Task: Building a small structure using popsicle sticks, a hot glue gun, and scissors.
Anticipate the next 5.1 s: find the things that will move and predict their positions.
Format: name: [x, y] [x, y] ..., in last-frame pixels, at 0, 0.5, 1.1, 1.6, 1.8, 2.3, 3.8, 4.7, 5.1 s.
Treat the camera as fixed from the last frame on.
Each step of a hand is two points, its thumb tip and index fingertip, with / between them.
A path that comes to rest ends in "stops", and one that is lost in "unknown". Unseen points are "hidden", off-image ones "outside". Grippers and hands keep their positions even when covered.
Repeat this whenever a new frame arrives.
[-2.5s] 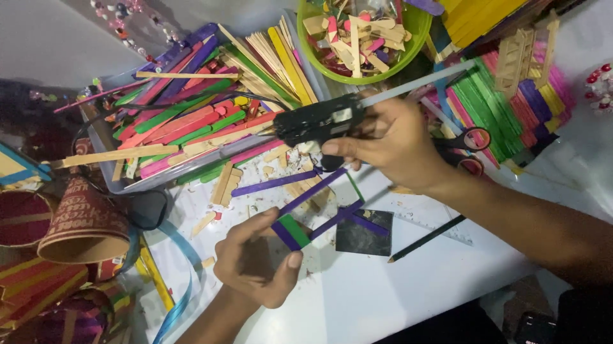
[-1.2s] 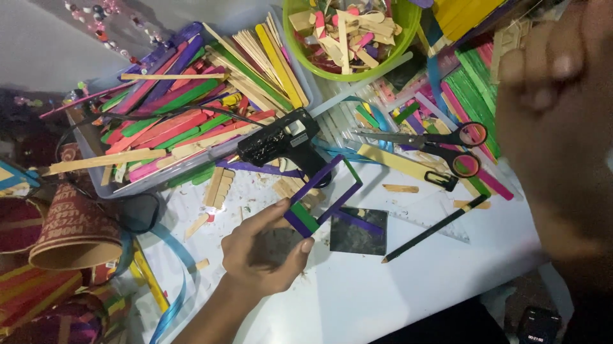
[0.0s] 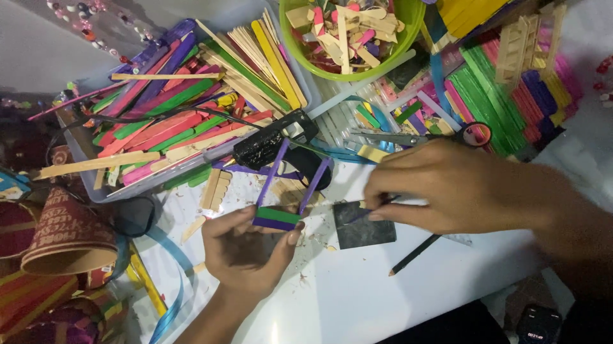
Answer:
purple and green popsicle stick frame: [291, 188] [298, 186] [309, 188] [317, 185] [314, 184] stops
short purple popsicle stick: [372, 209] [360, 204] [341, 196] [327, 194] [328, 183] [334, 191] [320, 203] stops
left hand: [295, 235]/[254, 215] [299, 234]/[261, 210] [291, 232]/[270, 215] [300, 226]/[288, 204] [294, 222]/[287, 208] [301, 224]/[286, 213] [311, 231]/[290, 220] stops
right hand: [375, 213]/[375, 205] [550, 71]/[550, 63] [346, 208]/[349, 187] [346, 203]/[337, 193] [338, 206]/[337, 186] [345, 198]/[344, 172] [330, 208]/[327, 188] [326, 211]/[323, 192] [326, 212]/[324, 192]

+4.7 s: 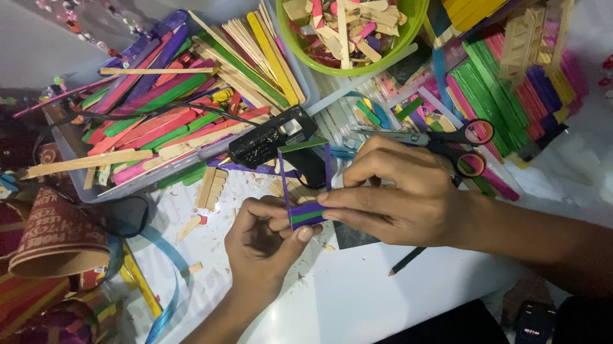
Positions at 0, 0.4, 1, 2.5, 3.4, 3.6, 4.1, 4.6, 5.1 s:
short purple popsicle stick: [317, 205] [318, 205] [320, 206] [327, 204] [320, 203] [320, 202] [325, 204] [327, 199] [331, 199]
left hand: [309, 231]/[287, 220] [310, 231]/[288, 221] [314, 234]/[292, 222] [310, 231]/[292, 219] [298, 216]/[290, 207] [296, 216]/[288, 208] [298, 218]/[292, 210] [298, 218]/[294, 211] [297, 223]/[296, 213]
right hand: [324, 213]/[321, 193] [324, 213]/[322, 193] [323, 213]/[322, 194] [342, 207]/[350, 183] [328, 198]/[320, 170] [328, 197]/[323, 176] [327, 210]/[319, 173] [327, 206]/[319, 170] [329, 202]/[318, 168]

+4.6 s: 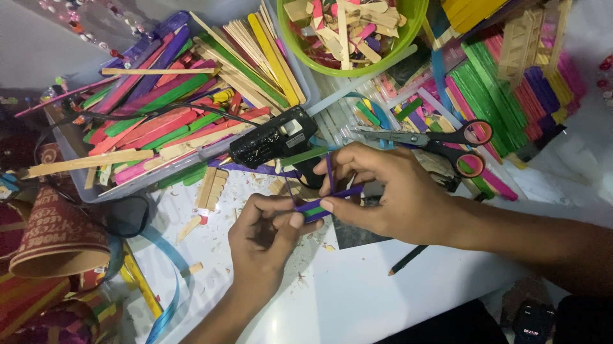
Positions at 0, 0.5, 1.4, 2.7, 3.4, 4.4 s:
purple and green popsicle stick frame: [308, 187] [309, 186] [306, 196] [311, 184] [311, 187] [321, 194]
short purple popsicle stick: [327, 199] [330, 199] [334, 203] [334, 193] [329, 200] [335, 209]
left hand: [297, 218]/[293, 211] [297, 222]/[296, 212] [304, 224]/[294, 226] [271, 208]/[283, 216] [313, 234]/[301, 205] [308, 232]/[301, 211]
right hand: [326, 206]/[318, 170] [328, 202]/[317, 168] [327, 211]/[310, 173] [333, 198]/[314, 158] [331, 206]/[320, 189] [323, 217]/[314, 206]

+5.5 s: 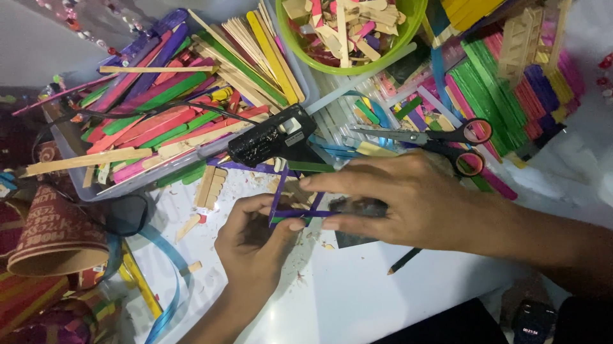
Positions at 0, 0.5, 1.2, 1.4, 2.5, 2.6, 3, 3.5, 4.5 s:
purple and green popsicle stick frame: [300, 194] [309, 209] [281, 189] [281, 190] [345, 208] [347, 198] [342, 209] [346, 202] [339, 204]
short purple popsicle stick: [306, 214] [306, 224] [292, 213] [294, 213] hidden hidden hidden hidden hidden
left hand: [302, 222]/[281, 202] [317, 235]/[289, 211] [270, 214]/[255, 189] [272, 216]/[256, 194] [337, 223]/[317, 198] [339, 211]/[325, 184] [344, 219]/[328, 206] [334, 222]/[316, 205] [342, 223]/[325, 207]
right hand: [327, 227]/[309, 186] [334, 224]/[330, 228] [454, 57]/[466, 51] [352, 229]/[326, 175] [361, 199]/[351, 199] [362, 200]/[356, 193] [351, 199]/[349, 200] [413, 152]/[406, 141] [346, 203]/[352, 202]

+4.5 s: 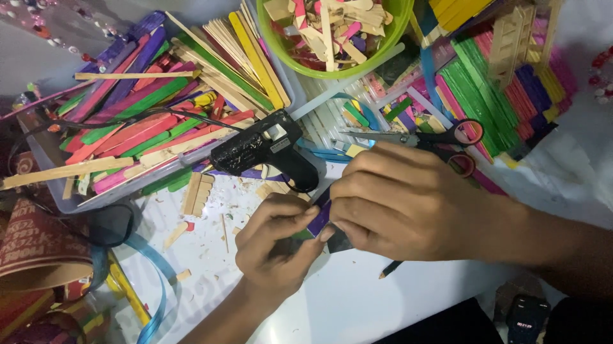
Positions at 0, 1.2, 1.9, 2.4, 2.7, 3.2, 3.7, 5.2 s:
left hand: [330, 231]/[312, 215] [318, 226]/[303, 210] [310, 230]/[298, 208] [325, 228]/[306, 215] [326, 231]/[310, 216] [312, 227]/[301, 213] [314, 220]/[304, 204] [310, 223]/[303, 205]
right hand: [332, 213]/[338, 211] [336, 213]/[330, 210] [386, 115]/[383, 98] [331, 212]/[334, 205] [336, 210]/[347, 202] [384, 140]/[395, 151] [332, 212]/[322, 209] [344, 207]/[336, 192]

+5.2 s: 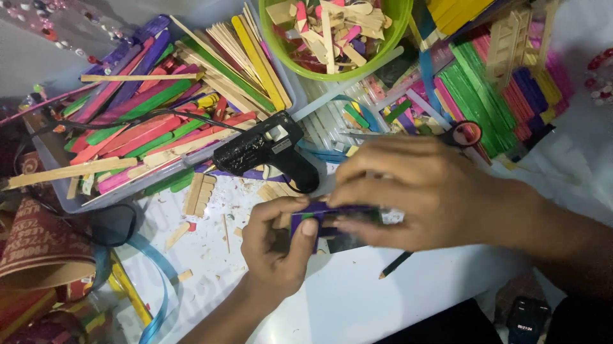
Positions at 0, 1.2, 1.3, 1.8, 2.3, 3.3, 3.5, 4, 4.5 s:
purple and green popsicle stick frame: [329, 218] [346, 226] [347, 227] [337, 220] [341, 215] [336, 206] [331, 201] [325, 204] [325, 217]
short purple popsicle stick: [324, 231] [346, 238] [348, 242] [338, 234] [344, 231] [332, 227] [331, 212] hidden hidden
left hand: [311, 224]/[304, 206] [348, 267]/[317, 204] [350, 270]/[321, 207] [335, 272]/[308, 197] [335, 246]/[310, 194] [325, 245]/[277, 195] [316, 240]/[285, 184] [315, 221]/[305, 199] [326, 226]/[315, 208]
right hand: [344, 208]/[336, 193] [345, 206]/[336, 202] [345, 207]/[336, 205] [353, 239]/[329, 212] [349, 239]/[327, 211] [349, 238]/[334, 200] [342, 222]/[332, 190] [333, 208]/[327, 200] [331, 223]/[332, 215]

